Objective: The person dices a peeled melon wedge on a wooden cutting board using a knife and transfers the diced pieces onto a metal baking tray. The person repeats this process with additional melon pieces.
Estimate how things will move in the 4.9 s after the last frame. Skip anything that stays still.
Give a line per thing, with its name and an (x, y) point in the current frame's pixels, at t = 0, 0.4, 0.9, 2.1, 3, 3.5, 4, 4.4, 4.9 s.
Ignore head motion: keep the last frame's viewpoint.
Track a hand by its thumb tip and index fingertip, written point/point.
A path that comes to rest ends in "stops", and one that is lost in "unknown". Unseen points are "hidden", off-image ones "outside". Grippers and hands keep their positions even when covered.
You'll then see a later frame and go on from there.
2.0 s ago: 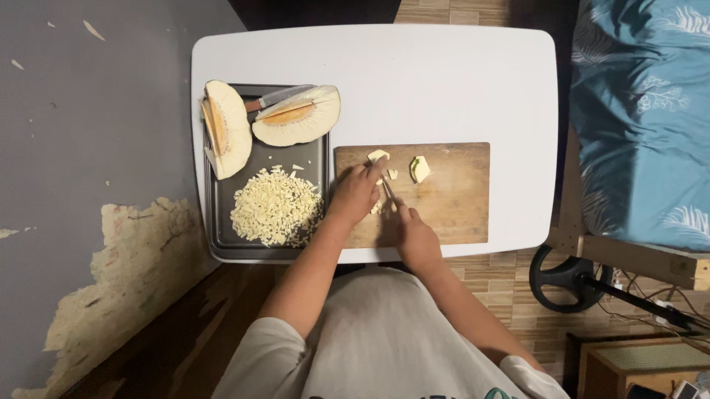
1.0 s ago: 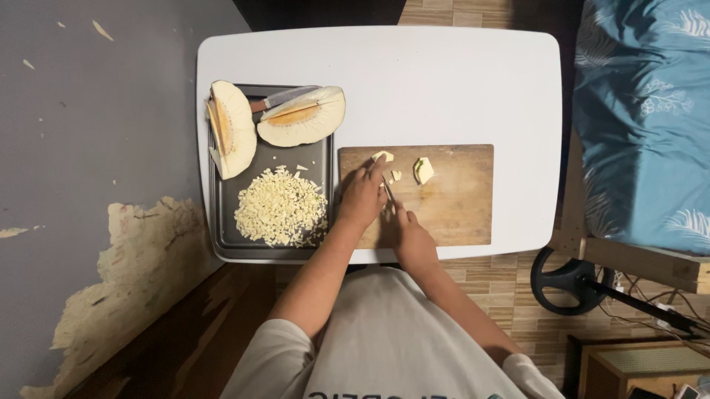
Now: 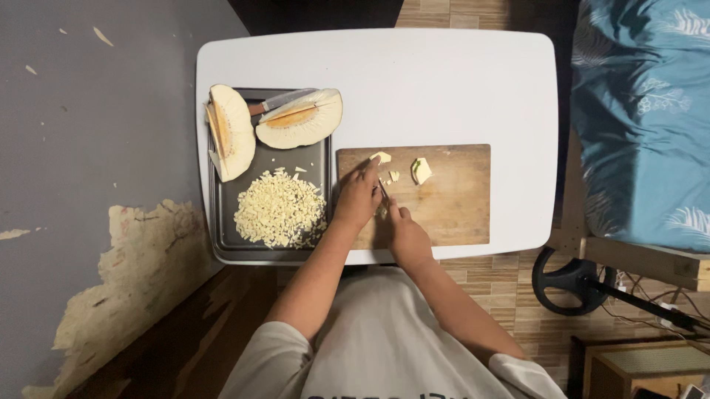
small kitchen knife: (386, 197) (389, 203) (384, 191) (396, 214) (404, 195) (401, 198) (404, 196) (408, 200) (406, 204)
left hand: (378, 191)/(376, 155) (377, 189)/(377, 157) (375, 190)/(374, 157) (373, 197)/(374, 172) (381, 177)/(397, 155) (390, 184)/(389, 157) (387, 186)/(383, 155) (393, 188)/(388, 156) (392, 186)/(393, 156)
right hand: (399, 233)/(394, 198) (401, 240)/(399, 208) (397, 232)/(393, 197) (412, 245)/(404, 218) (415, 223)/(410, 198) (410, 226)/(404, 198) (411, 222)/(410, 199) (415, 226)/(417, 205) (411, 231)/(413, 209)

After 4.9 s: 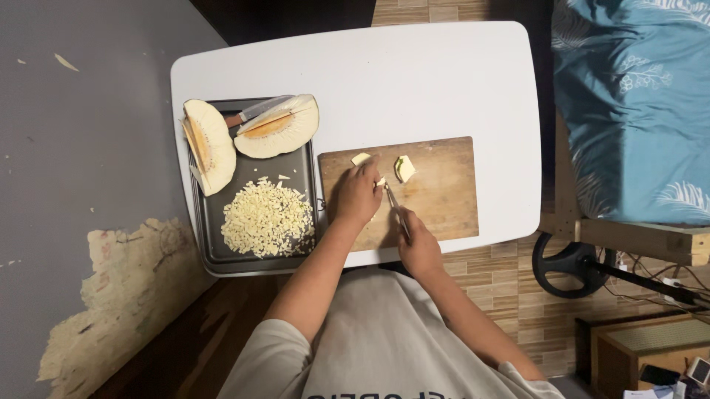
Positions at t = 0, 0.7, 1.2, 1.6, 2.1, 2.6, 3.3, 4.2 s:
left hand: (380, 187)/(378, 156) (376, 189)/(372, 155) (377, 190)/(372, 158) (377, 188)/(368, 155) (375, 195)/(365, 161) (377, 193)/(365, 161) (373, 189)/(362, 160) (362, 191)/(358, 162)

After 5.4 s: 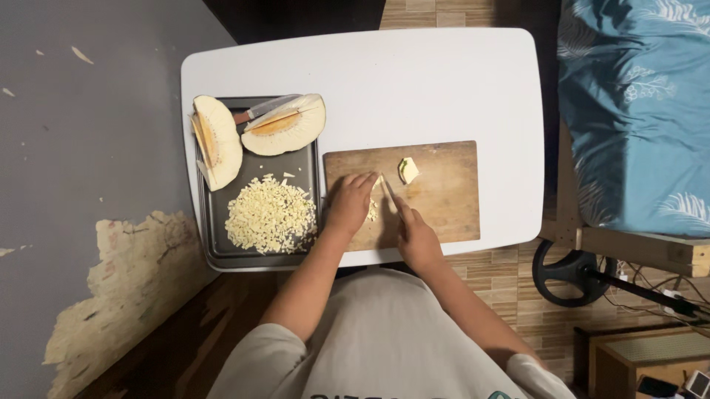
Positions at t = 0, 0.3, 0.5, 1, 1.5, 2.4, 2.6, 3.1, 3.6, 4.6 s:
small kitchen knife: (392, 195) (387, 194) (385, 192) (386, 193) (382, 187) (380, 187) (376, 183) (374, 184) stops
left hand: (367, 192)/(376, 174) (366, 200)/(374, 179) (371, 206)/(375, 183) (373, 208)/(377, 184) (374, 209)/(376, 185) (373, 210)/(375, 185) (372, 210)/(373, 187) (372, 212)/(373, 187) (372, 212)/(374, 188) (370, 213)/(372, 192)
right hand: (406, 236)/(398, 199) (403, 237)/(395, 195) (404, 230)/(394, 194) (401, 232)/(393, 196) (399, 227)/(390, 190) (397, 225)/(387, 191) (395, 220)/(384, 186) (397, 225)/(383, 188) stops

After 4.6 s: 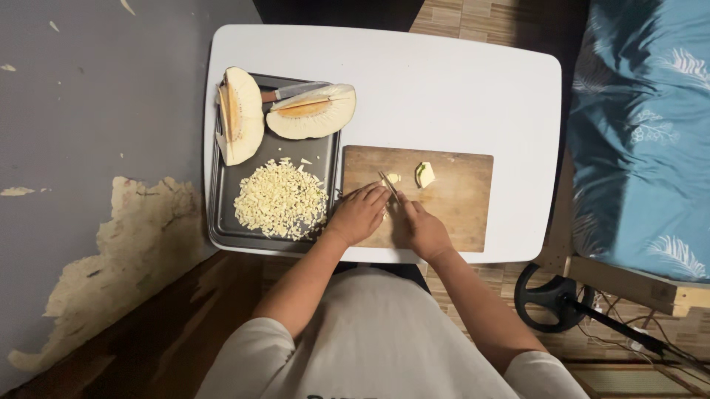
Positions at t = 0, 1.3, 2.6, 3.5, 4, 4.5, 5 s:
thin peeled melon slice: (388, 181) (390, 180) (388, 179) (392, 177) (400, 169) stops
left hand: (382, 212)/(386, 191) (382, 216)/(387, 194) (372, 186)/(376, 166) (385, 186)/(389, 163) stops

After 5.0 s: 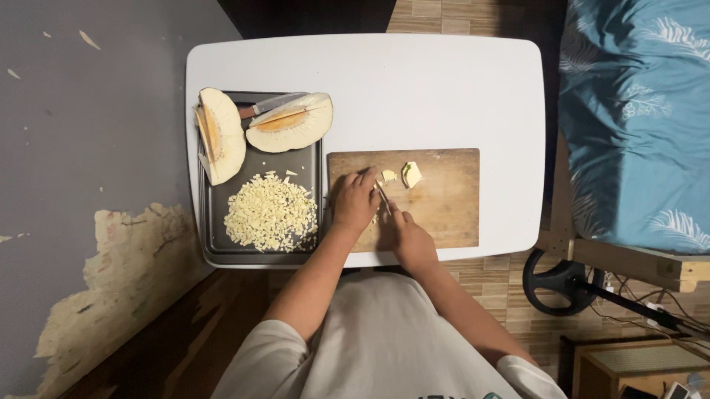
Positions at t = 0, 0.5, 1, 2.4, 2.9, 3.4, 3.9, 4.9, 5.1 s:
left hand: (376, 192)/(375, 168) (373, 193)/(371, 171) (371, 192)/(369, 172) (360, 188)/(366, 170) (376, 179)/(384, 162) (376, 188)/(383, 166) (379, 186)/(377, 162) (382, 190)/(371, 151) (383, 191)/(370, 151)
right hand: (402, 238)/(392, 202) (397, 230)/(386, 195) (398, 237)/(390, 203) (410, 241)/(390, 208) (410, 228)/(401, 199) (411, 227)/(402, 198) (410, 226)/(400, 195) (408, 240)/(401, 197) (404, 233)/(399, 197)

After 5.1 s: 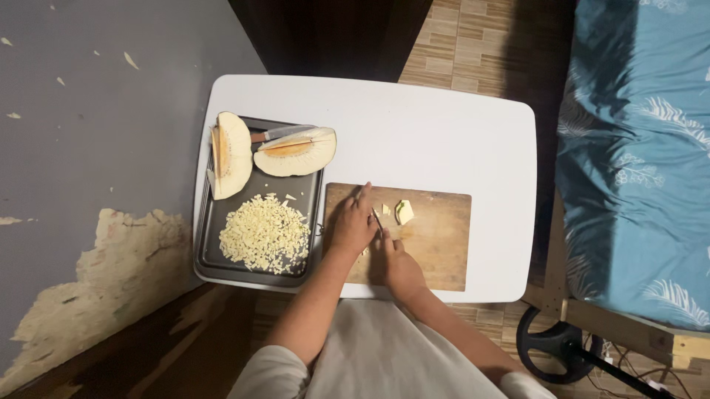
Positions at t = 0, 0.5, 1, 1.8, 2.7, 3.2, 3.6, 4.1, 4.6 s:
small kitchen knife: (378, 223) (381, 226) (380, 224) (380, 231) (373, 234) (378, 234) (378, 237) (380, 240) (374, 229)
left hand: (374, 222)/(365, 183) (371, 215)/(361, 181) (370, 218)/(358, 180) (358, 217)/(362, 188) (355, 211)/(359, 192) (359, 207)/(378, 198) (358, 213)/(379, 205) (361, 220)/(381, 211) (364, 218)/(368, 197)
right hand: (390, 265)/(388, 229) (397, 269)/(391, 232) (390, 265)/(388, 226) (405, 269)/(390, 234) (396, 270)/(382, 237) (387, 265)/(387, 239) (381, 264)/(384, 237) (384, 273)/(388, 247) (380, 256)/(382, 232)

